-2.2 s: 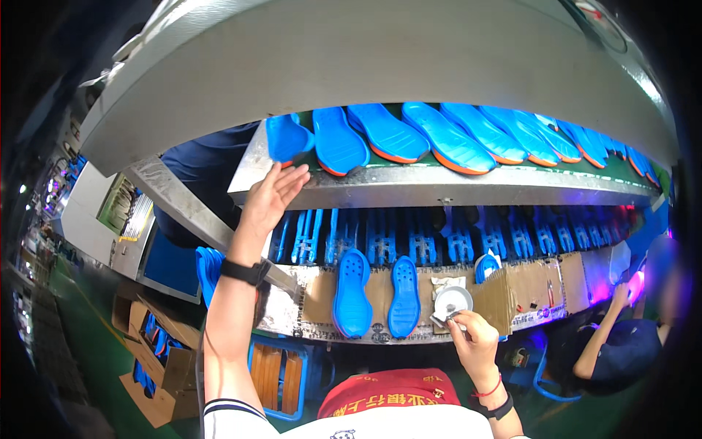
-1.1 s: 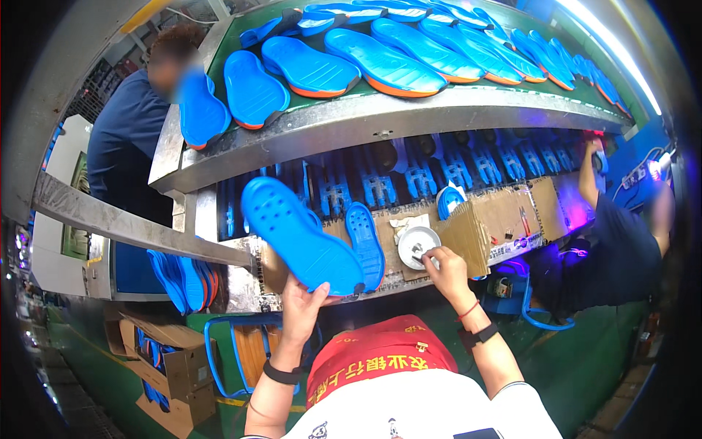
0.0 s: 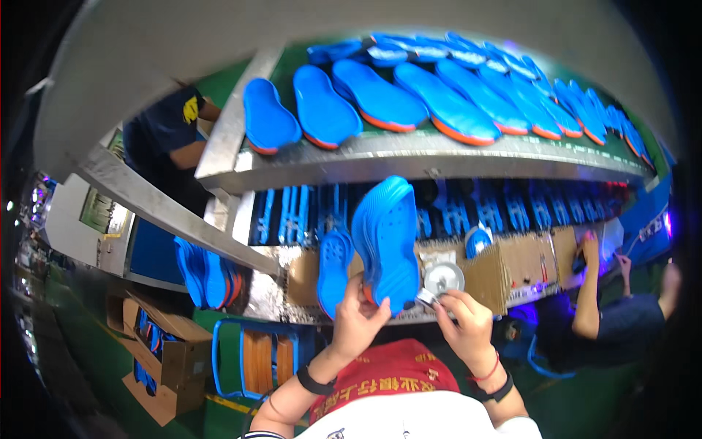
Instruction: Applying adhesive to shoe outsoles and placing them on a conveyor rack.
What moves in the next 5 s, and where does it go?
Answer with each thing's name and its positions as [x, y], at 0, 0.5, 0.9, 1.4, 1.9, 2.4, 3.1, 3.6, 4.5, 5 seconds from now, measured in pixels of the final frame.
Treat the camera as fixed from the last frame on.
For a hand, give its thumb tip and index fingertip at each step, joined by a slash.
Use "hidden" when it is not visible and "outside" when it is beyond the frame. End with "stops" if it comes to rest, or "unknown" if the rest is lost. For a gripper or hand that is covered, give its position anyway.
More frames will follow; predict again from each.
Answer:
small adhesive brush: [429, 299] [450, 298] [447, 287] [440, 289] [445, 288] [411, 311] [440, 291] [439, 295] [437, 284] [440, 286]
blue and orange outsole: [387, 244] [362, 178] [340, 126] [315, 70] stops
blue and orange outsole: [333, 274] [333, 274] [333, 274] [333, 274] [342, 259] [371, 244] [348, 219] [253, 137] [259, 132] [259, 132]
blue and orange outsole: [394, 276] [394, 276] [394, 276] [394, 276] [394, 276] [394, 276] [394, 276] [394, 276] [389, 273] [363, 253]
left hand: [387, 299]/[370, 272] [275, 79]/[284, 76] [330, 280]/[315, 267] [315, 291]/[307, 288] [351, 306]/[338, 276] [380, 301]/[354, 264] [354, 278]/[325, 246] [234, 141]/[235, 142] [381, 301]/[379, 295] [373, 303]/[359, 274]
right hand: [440, 306]/[445, 301] [464, 301]/[470, 299] [455, 293]/[458, 292] [440, 292]/[444, 292] [452, 292]/[454, 291] [424, 316]/[428, 310] [450, 300]/[455, 297] [450, 303]/[454, 300] [440, 288]/[443, 289] [449, 290]/[451, 289]

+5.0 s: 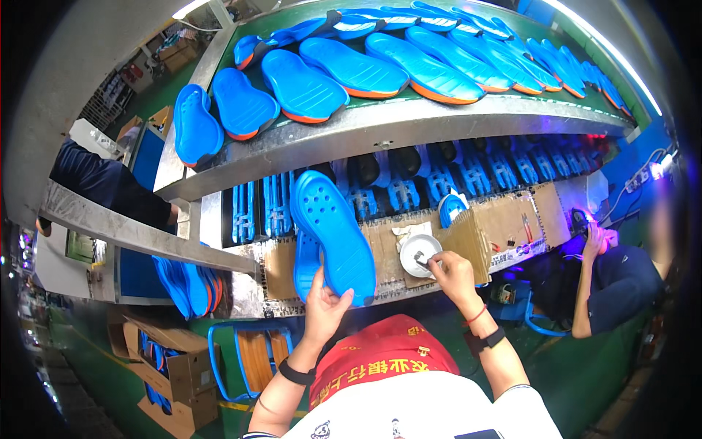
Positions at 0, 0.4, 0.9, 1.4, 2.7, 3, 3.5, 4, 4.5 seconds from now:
small adhesive brush: [422, 261] [394, 286] [389, 286] [442, 266] [385, 283] [411, 280] [421, 280] [465, 251] [417, 257]
blue and orange outsole: [333, 238] [351, 220] [354, 217] [292, 135] [229, 60] stops
stack of blue outsoles: [204, 289] [204, 289] [204, 289] [204, 289] [205, 279] [226, 313] [343, 249] [356, 241] hidden
left hand: [352, 292]/[332, 262] [365, 284]/[340, 251] [366, 281]/[342, 249] [274, 166]/[267, 148] [218, 294]/[222, 290] [245, 348]/[245, 336] [344, 286]/[342, 274] [343, 274]/[325, 264] [344, 298]/[336, 269]
right hand: [432, 264]/[434, 263] [406, 293]/[410, 287] [402, 293]/[405, 286] [452, 275]/[458, 271] [397, 286]/[401, 283] [420, 280]/[423, 278] [429, 279]/[431, 278] [471, 258]/[474, 255] [416, 265]/[420, 265]

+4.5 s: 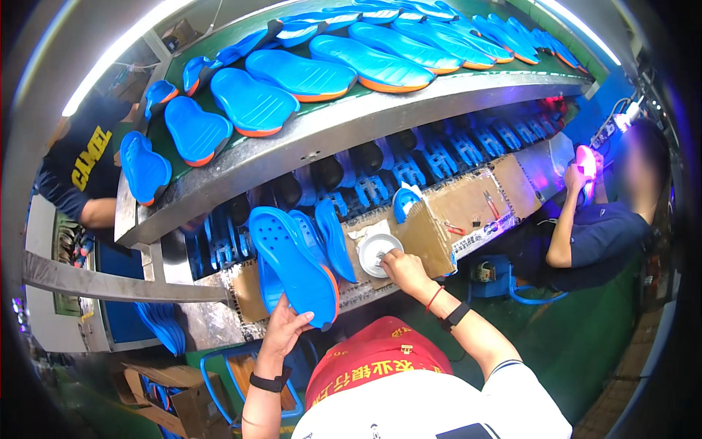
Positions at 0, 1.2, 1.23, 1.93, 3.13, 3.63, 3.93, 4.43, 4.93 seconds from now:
small adhesive brush: [383, 257] [360, 285] [360, 284] [409, 258] [383, 275] [363, 277] [362, 284] [345, 294] [310, 310]
blue and orange outsole: [270, 285] [270, 285] [270, 285] [270, 285] [270, 285] [270, 285] [270, 285] [256, 276] [241, 269]
blue and orange outsole: [294, 266] [313, 225] [313, 224] [267, 183] hidden hidden [145, 118] stops
left hand: [312, 313]/[300, 285] [340, 281]/[312, 254] [340, 281]/[312, 253] [285, 246]/[259, 217] [128, 165]/[127, 161] [263, 298]/[244, 290] [274, 307]/[270, 304] [276, 308]/[268, 297] [284, 310]/[265, 297]
right hand: [383, 265]/[387, 264] [373, 291]/[375, 285] [373, 290]/[375, 283] [422, 265]/[427, 260] [395, 278]/[400, 276] [374, 278]/[377, 275] [371, 286]/[375, 281] [356, 298]/[358, 292] [325, 316]/[323, 308]

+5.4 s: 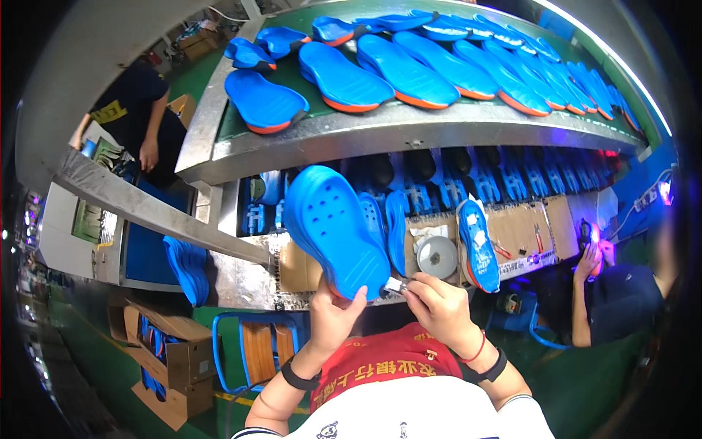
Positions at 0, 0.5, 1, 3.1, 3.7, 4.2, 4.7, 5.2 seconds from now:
small adhesive brush: [396, 285] [433, 279] [442, 264] [427, 261] [434, 266] [404, 280] [413, 274] [473, 267]
blue and orange outsole: [337, 233] [217, 137] [238, 124] stops
blue and orange outsole: [396, 232] [396, 232] [396, 232] [390, 232] [357, 226] [364, 214] [371, 214] [389, 165]
left hand: [363, 288]/[349, 271] [219, 159]/[203, 147] [307, 177]/[289, 155] [399, 258]/[377, 240] [370, 280]/[358, 253] [379, 273]/[363, 246] [380, 272]/[363, 241] [392, 222]/[379, 196]
right hand: [410, 294]/[413, 286] [445, 286]/[450, 283] [442, 273]/[446, 272] [429, 269]/[431, 266] [435, 278]/[438, 274] [413, 291]/[418, 284] [426, 283]/[431, 276] [484, 275]/[488, 274]

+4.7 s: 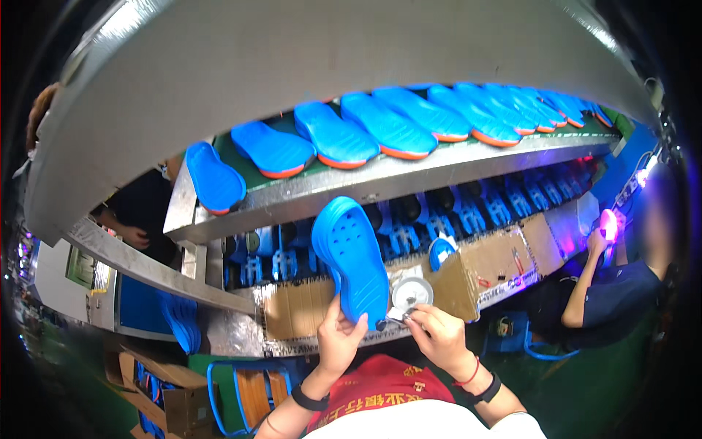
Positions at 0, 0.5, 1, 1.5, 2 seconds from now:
small adhesive brush: [398, 315] [457, 301] [447, 295] [415, 308] [409, 300]
blue and orange outsole: [352, 261] [365, 212] [258, 172] [234, 148] [217, 131]
left hand: [366, 316]/[346, 288] [371, 270]/[357, 245] [248, 164]/[250, 161] [183, 134]/[183, 131] [341, 321]/[329, 311]
right hand: [412, 322]/[415, 315] [469, 307]/[473, 305] [459, 301]/[464, 298] [435, 313]/[439, 310] [412, 304]/[417, 303]

